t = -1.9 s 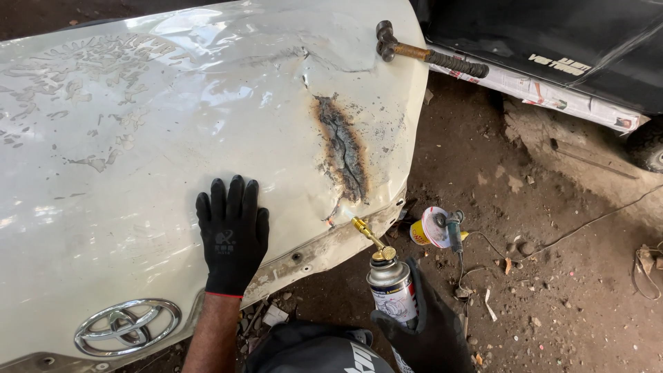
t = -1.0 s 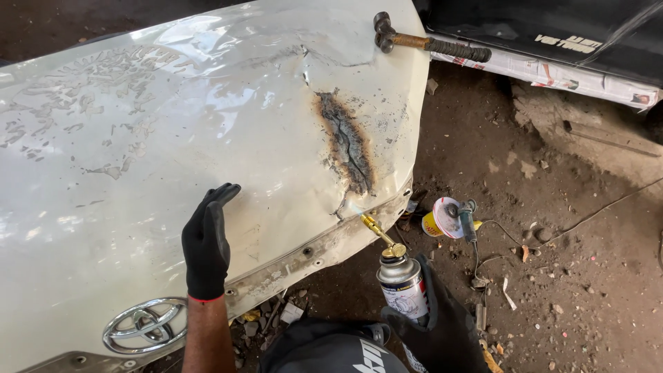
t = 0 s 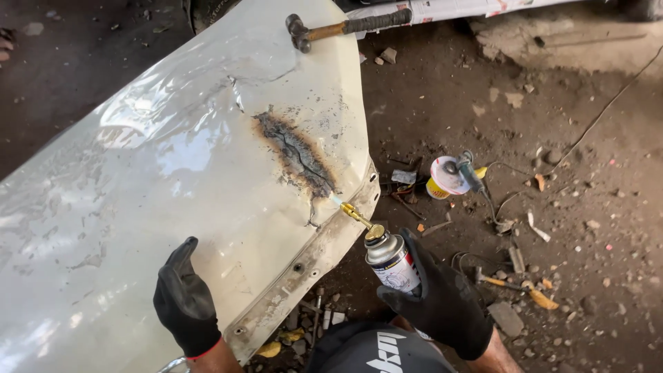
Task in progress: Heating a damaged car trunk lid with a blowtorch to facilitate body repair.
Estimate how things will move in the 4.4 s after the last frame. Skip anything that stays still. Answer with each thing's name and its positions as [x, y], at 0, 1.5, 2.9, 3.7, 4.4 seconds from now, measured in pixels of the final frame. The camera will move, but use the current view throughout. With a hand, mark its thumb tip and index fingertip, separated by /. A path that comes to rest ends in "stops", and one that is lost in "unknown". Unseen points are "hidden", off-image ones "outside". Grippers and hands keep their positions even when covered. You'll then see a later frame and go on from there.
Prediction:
left hand: [165, 273]/[187, 246] [178, 269]/[194, 249] [204, 255]/[212, 242] [230, 247]/[225, 235] [236, 246]/[228, 234]

